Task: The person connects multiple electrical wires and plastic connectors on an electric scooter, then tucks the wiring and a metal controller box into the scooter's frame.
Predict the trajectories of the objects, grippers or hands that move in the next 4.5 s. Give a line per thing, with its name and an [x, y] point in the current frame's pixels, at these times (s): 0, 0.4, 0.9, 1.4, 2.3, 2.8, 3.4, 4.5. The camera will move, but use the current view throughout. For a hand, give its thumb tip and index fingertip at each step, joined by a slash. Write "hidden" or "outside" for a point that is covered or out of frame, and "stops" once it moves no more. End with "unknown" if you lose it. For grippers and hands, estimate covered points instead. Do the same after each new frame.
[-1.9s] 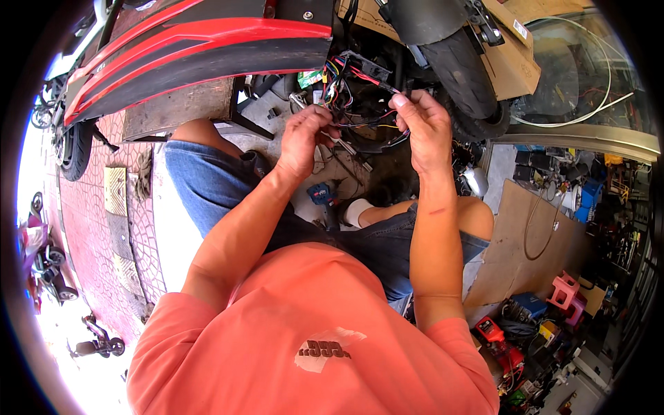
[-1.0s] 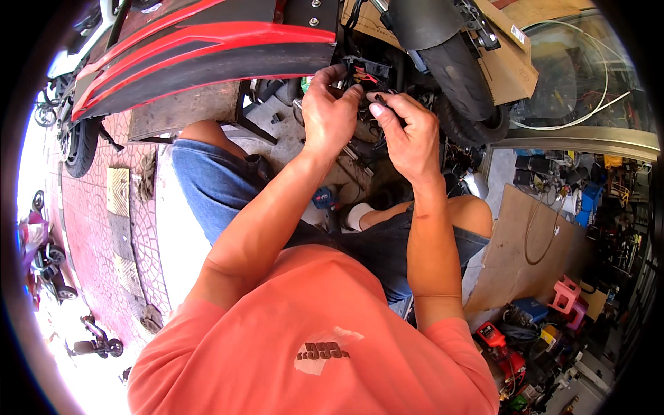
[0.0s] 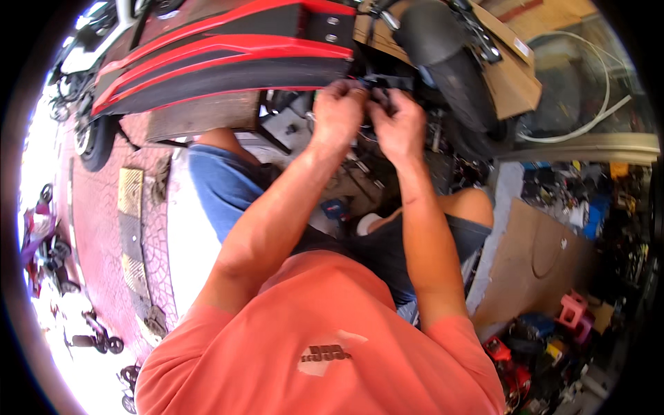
multicolored wire bundle with connectors: [367, 99] [373, 108] [379, 116] [367, 120] [366, 116] [365, 116] [364, 117] [369, 117]
left hand: [359, 90]/[364, 90] [367, 107]/[361, 98] [380, 100]/[381, 101] [375, 98]/[373, 98] [370, 97]/[369, 95] [370, 97]/[369, 95] [351, 92]/[358, 93] [348, 131]/[356, 130]
right hand: [371, 103]/[375, 97] [381, 101]/[383, 98] [393, 109]/[388, 107] [385, 117]/[391, 126] [378, 118]/[389, 129] [378, 116]/[383, 125] [379, 110]/[379, 120] [410, 105]/[404, 103]

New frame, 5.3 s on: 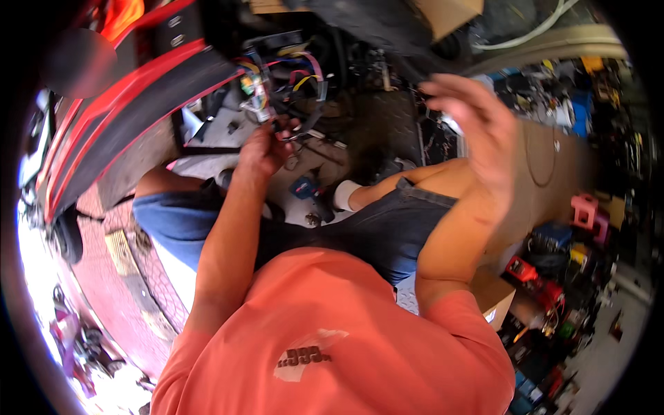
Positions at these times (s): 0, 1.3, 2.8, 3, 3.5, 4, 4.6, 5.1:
multicolored wire bundle with connectors: [280, 88] [268, 82] [271, 80] [280, 77] [288, 50] [286, 57] [265, 82] [251, 91]
silver metal controller box: hidden hidden hidden hidden [309, 93] [312, 96] [292, 175] [272, 184]
left hand: [279, 121]/[287, 115] [270, 125]/[275, 126] [246, 126]/[240, 118] [274, 109]/[268, 95] [290, 30]/[301, 27] [282, 117]/[286, 103] [249, 39]/[259, 34] [272, 27]/[280, 8]
right hand: [459, 102]/[445, 83] [455, 153]/[451, 152] [254, 170]/[250, 138] [262, 178]/[256, 143] [285, 117]/[294, 77] [329, 54]/[291, 67] [286, 188]/[248, 160] [259, 196]/[238, 173]

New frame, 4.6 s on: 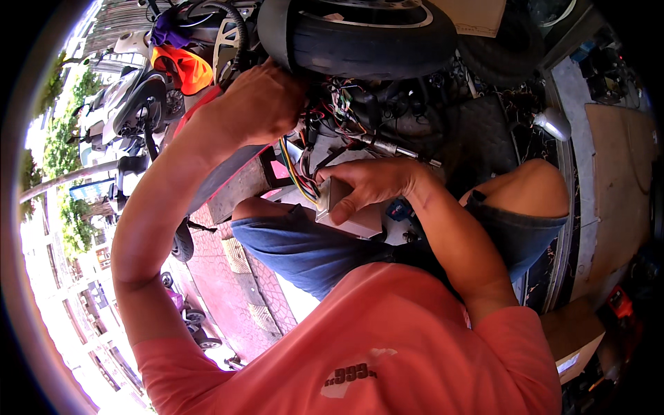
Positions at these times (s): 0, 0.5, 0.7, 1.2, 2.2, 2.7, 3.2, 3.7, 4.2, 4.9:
multicolored wire bundle with connectors: [314, 130] [311, 136] [313, 135] [327, 139] [300, 136] [260, 77] [266, 82] [258, 83] [270, 74] [299, 102]
silver metal controller box: [348, 211] [344, 215] [352, 199] [344, 162] [321, 150] hidden hidden hidden hidden hidden
black rectangular cover plate: hidden hidden hidden [267, 93] [259, 92] [272, 133] [287, 132] [350, 111] stops
left hand: [285, 99]/[295, 89] [308, 77]/[309, 56] [289, 91]/[287, 80] [266, 106]/[260, 94] [206, 110]/[201, 103] [244, 161]/[221, 142] [261, 178]/[214, 138] [237, 120]/[215, 86] [245, 78]/[240, 73] [272, 80]/[237, 82]
right hand: [333, 226]/[313, 198] [326, 227]/[316, 205] [337, 210]/[329, 190] [343, 182]/[340, 158] [317, 162]/[314, 128] [310, 105]/[307, 75] [307, 81]/[290, 79] [304, 73]/[283, 68] [303, 79]/[286, 73] [287, 114]/[284, 93]

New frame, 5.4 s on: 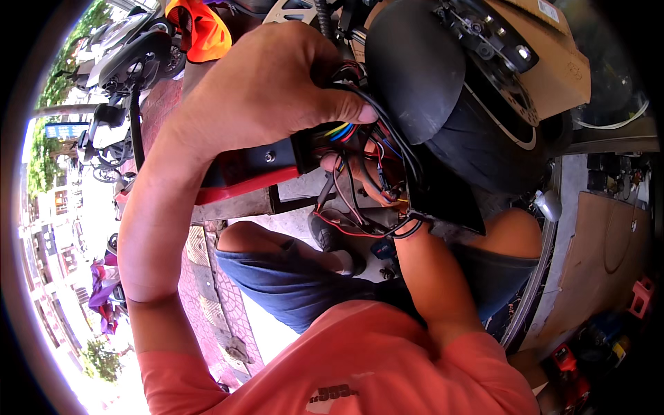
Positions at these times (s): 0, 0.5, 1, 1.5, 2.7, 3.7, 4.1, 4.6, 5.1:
multicolored wire bundle with connectors: [368, 156] [354, 160] [356, 159] [359, 171] [353, 153] [360, 132] [362, 132] [331, 125] [371, 160]
left hand: [358, 117]/[318, 99] [351, 136]/[287, 99] [358, 138]/[290, 94] [358, 143]/[325, 102] [313, 157]/[304, 137] [309, 135]/[309, 123] [317, 130]/[311, 120] [326, 225]/[328, 203] [310, 217]/[332, 179]
right hand: [332, 159]/[334, 123] [325, 177]/[322, 147] [330, 178]/[326, 151] [323, 166]/[319, 144] [318, 108]/[316, 77] [359, 134]/[367, 98] [378, 131]/[383, 97] [358, 113]/[361, 84] [368, 132]/[357, 111]

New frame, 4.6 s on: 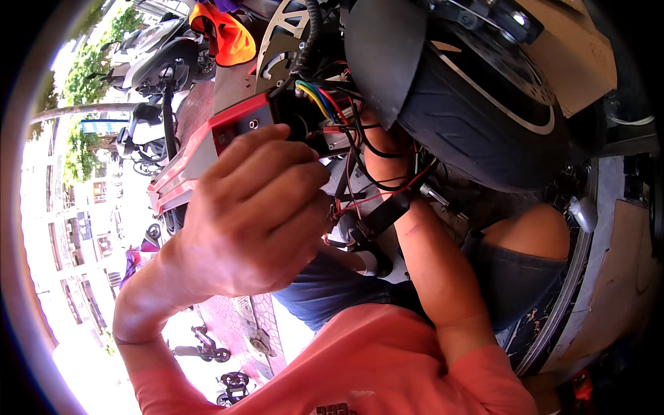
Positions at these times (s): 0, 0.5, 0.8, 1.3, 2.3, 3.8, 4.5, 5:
multicolored wire bundle with connectors: [342, 119] [382, 153] [368, 157] [364, 156] [373, 143] [360, 120] [351, 121] [348, 119]
left hand: [312, 212]/[311, 188] [311, 207]/[332, 170] [314, 184]/[326, 142] [312, 175]/[312, 138] [334, 181]/[323, 150] [301, 113]/[313, 125] [198, 102]/[307, 135] [191, 114]/[305, 129]
right hand: [367, 106]/[372, 78] [379, 124]/[371, 105] [375, 114]/[370, 93] [373, 114]/[368, 94] [381, 112]/[381, 93] [368, 112]/[377, 90] [359, 120]/[372, 98] [353, 112]/[368, 91]

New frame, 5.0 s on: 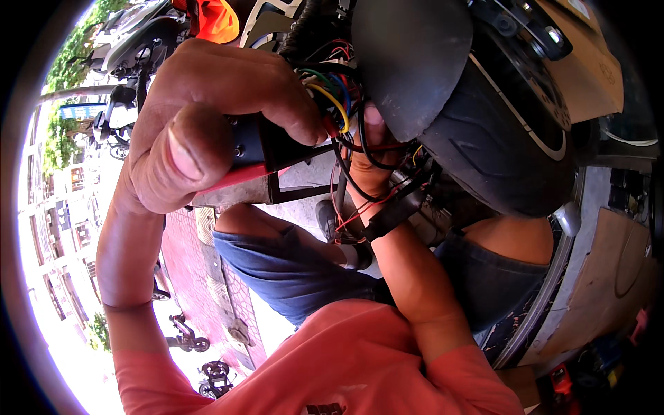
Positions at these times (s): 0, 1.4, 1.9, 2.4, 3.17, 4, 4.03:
multicolored wire bundle with connectors: [344, 119] [329, 142] [336, 139] [355, 139] [350, 135] [355, 151] [354, 152]
left hand: [130, 157]/[294, 132] [284, 140]/[293, 121] [306, 123]/[306, 105] [313, 131]/[306, 112] [297, 136]/[304, 123] [292, 177]/[316, 138] [294, 178]/[319, 138]
right hand: [344, 106]/[363, 84] [285, 123]/[287, 93] [292, 133]/[307, 85] [329, 138]/[324, 121] [319, 150]/[318, 132] [281, 192]/[284, 143] [281, 194]/[284, 145]

